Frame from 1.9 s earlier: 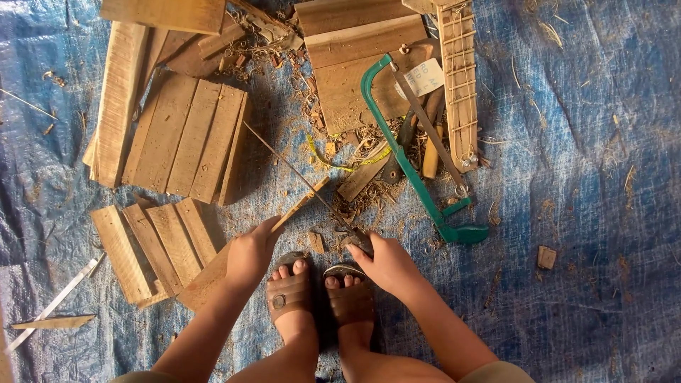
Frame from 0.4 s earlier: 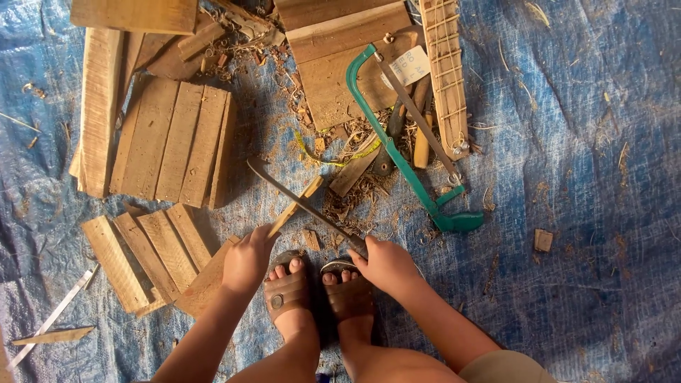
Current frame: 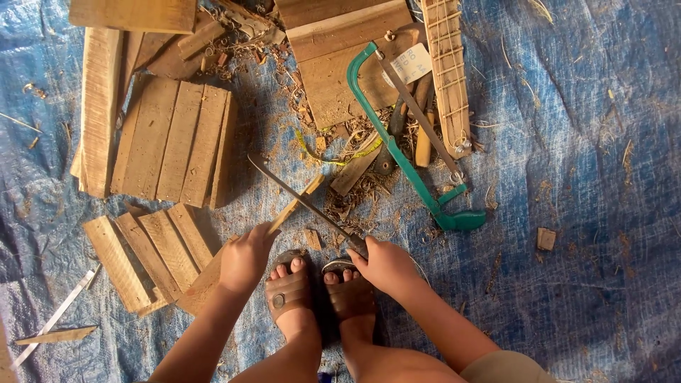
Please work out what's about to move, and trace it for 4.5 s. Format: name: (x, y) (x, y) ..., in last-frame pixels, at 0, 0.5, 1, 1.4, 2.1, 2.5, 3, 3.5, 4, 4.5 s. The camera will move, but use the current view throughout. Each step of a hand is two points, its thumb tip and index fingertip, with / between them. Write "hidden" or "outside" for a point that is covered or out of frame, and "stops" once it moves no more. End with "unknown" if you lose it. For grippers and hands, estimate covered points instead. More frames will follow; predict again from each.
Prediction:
left hand: (275, 233)/(268, 226) (266, 228)/(257, 230) (266, 230)/(254, 231) (269, 216)/(258, 216) (269, 216)/(258, 216) (275, 215)/(262, 222) (279, 225)/(265, 233) (268, 224)/(256, 236) (274, 217)/(260, 227) (278, 219)/(265, 223)
right hand: (355, 254)/(369, 249) (342, 259)/(354, 267) (337, 251)/(349, 262) (340, 248)/(352, 259) (342, 249)/(352, 258) (352, 250)/(363, 260) (346, 259)/(358, 268) (352, 269)/(359, 275) (348, 264)/(358, 277) (350, 252)/(359, 264)

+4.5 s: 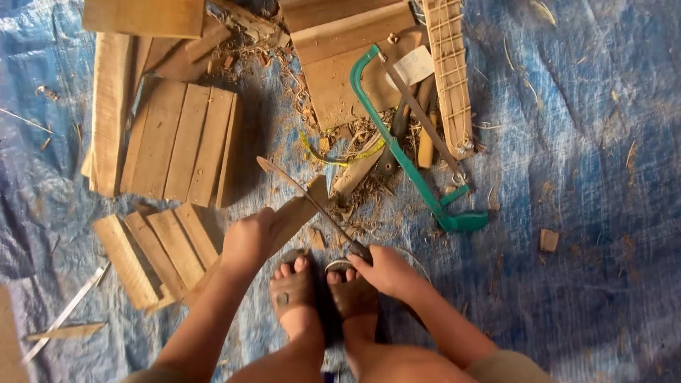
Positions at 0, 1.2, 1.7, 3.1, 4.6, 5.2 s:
long-handled billhook knife: (331, 220) (339, 215) (337, 213) (335, 219) (337, 199) (333, 213)
thin wooden board with notched edge: (291, 216) (297, 204) (293, 201) (286, 209) stops
left hand: (283, 222)/(270, 226) (287, 208)/(286, 198) (284, 206)/(271, 211) (276, 218)/(266, 219) (279, 212)/(269, 216) (279, 213)/(267, 220)
right hand: (353, 256)/(362, 267) (359, 253)/(364, 259) (355, 249)/(362, 258) (343, 257)/(362, 266) (353, 242)/(361, 245) (349, 248)/(361, 263)

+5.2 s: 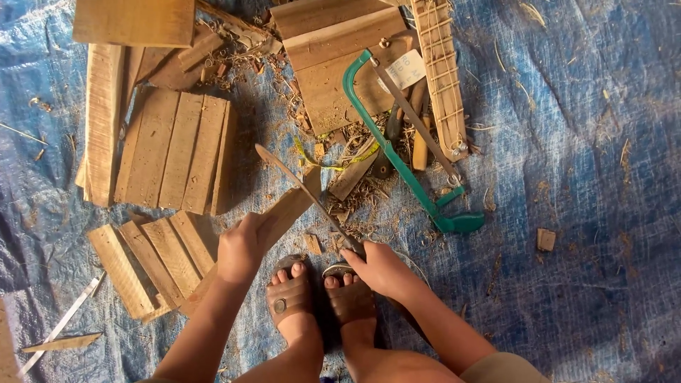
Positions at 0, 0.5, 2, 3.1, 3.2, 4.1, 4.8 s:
long-handled billhook knife: (329, 217) (327, 219) (338, 216) (318, 225) (320, 223) (324, 214) (331, 195)
thin wooden board with notched edge: (284, 212) (285, 215) (295, 203) (282, 224) (282, 222) (288, 207) (285, 203)
left hand: (274, 218)/(263, 225) (276, 221)/(265, 230) (287, 215)/(276, 221) (269, 237)/(260, 240) (271, 235)/(260, 238) (274, 225)/(265, 221) (269, 226)/(263, 223)
right hand: (345, 252)/(357, 267) (346, 251)/(357, 265) (350, 244)/(362, 249) (342, 257)/(357, 263) (344, 252)/(359, 256) (345, 245)/(355, 254) (351, 242)/(359, 246)

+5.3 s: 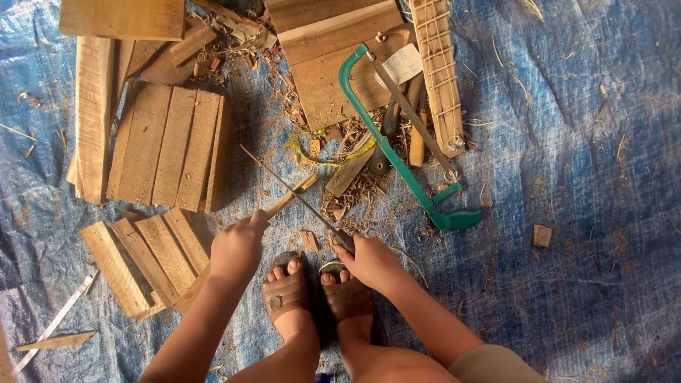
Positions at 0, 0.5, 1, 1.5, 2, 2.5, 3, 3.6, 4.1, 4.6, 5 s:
long-handled billhook knife: (317, 215) (332, 203) (320, 213) (332, 200) (330, 186) (336, 191) (329, 199) (330, 199) (336, 182) (328, 200) (327, 200)
thin wooden board with notched edge: (283, 202) (285, 199) (287, 204) (295, 190) (293, 174) (285, 180) (287, 184) stops
left hand: (263, 225)/(260, 221) (267, 220)/(263, 217) (267, 223)/(263, 223) (284, 202)/(275, 206) (282, 180)/(272, 181) (273, 188)/(261, 190) (275, 195)/(260, 197) (277, 192)/(262, 195) (275, 193)/(263, 195) (277, 198)/(263, 204) (281, 198)/(265, 204)
right hand: (340, 250)/(355, 255) (346, 236)/(357, 237) (343, 251)/(360, 247) (351, 239)/(367, 235) (341, 219)/(352, 227) (352, 225)/(352, 240) (347, 227)/(360, 230) (345, 229)/(352, 253) (346, 220)/(350, 232) (338, 230)/(349, 246) (338, 233)/(352, 245)

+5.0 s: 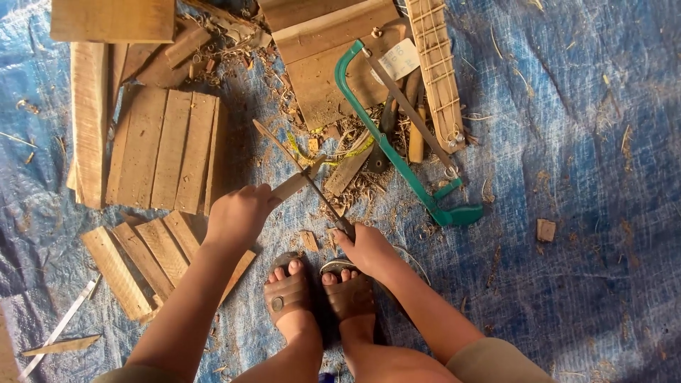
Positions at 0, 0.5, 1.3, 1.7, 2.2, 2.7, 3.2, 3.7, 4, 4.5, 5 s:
long-handled billhook knife: (325, 200) (318, 202) (323, 199) (324, 205) (330, 191) (324, 201) (323, 198) (322, 205) (324, 205) (324, 204) (336, 190)
thin wooden board with notched edge: (288, 187) (285, 199) (272, 189) (260, 183) (274, 183) stops
left hand: (278, 199)/(263, 204) (275, 215)/(268, 221) (262, 204)/(249, 205) (248, 191)/(234, 191) (269, 188)/(256, 185) (265, 189)/(253, 184) stops
right hand: (336, 233)/(350, 245) (342, 238)/(361, 235) (342, 236)/(351, 239) (344, 241)/(353, 247) (352, 233)/(355, 240) (344, 234)/(358, 244) (342, 232)/(351, 248) (339, 237)/(345, 259) (340, 238)/(346, 248) (342, 238)/(358, 239) (348, 225)/(349, 242)

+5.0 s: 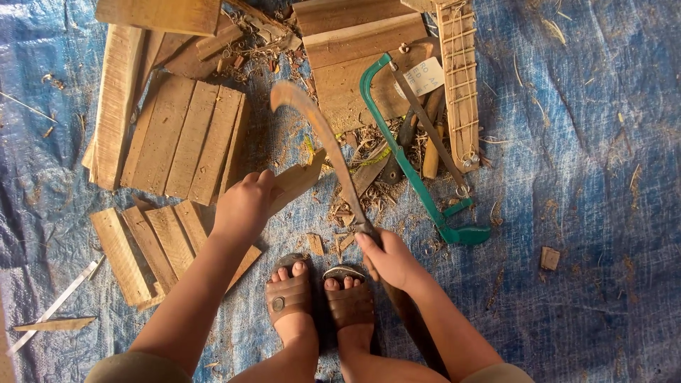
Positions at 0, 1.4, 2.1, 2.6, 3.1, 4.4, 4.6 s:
long-handled billhook knife: (352, 198) (331, 209) (328, 206) (336, 193) (332, 209) (343, 221) (362, 207)
left hand: (279, 190)/(267, 187) (275, 194)/(269, 190) (278, 196)/(269, 194) (276, 194)/(265, 190) (278, 201)/(264, 200) (278, 176)/(259, 168) (278, 174)/(257, 174)
right hand: (362, 233)/(360, 251) (340, 245)/(352, 255) (338, 244)/(350, 261) (348, 236)/(358, 245) (349, 243)/(358, 260) (357, 280)/(362, 290) (373, 264)/(376, 274)

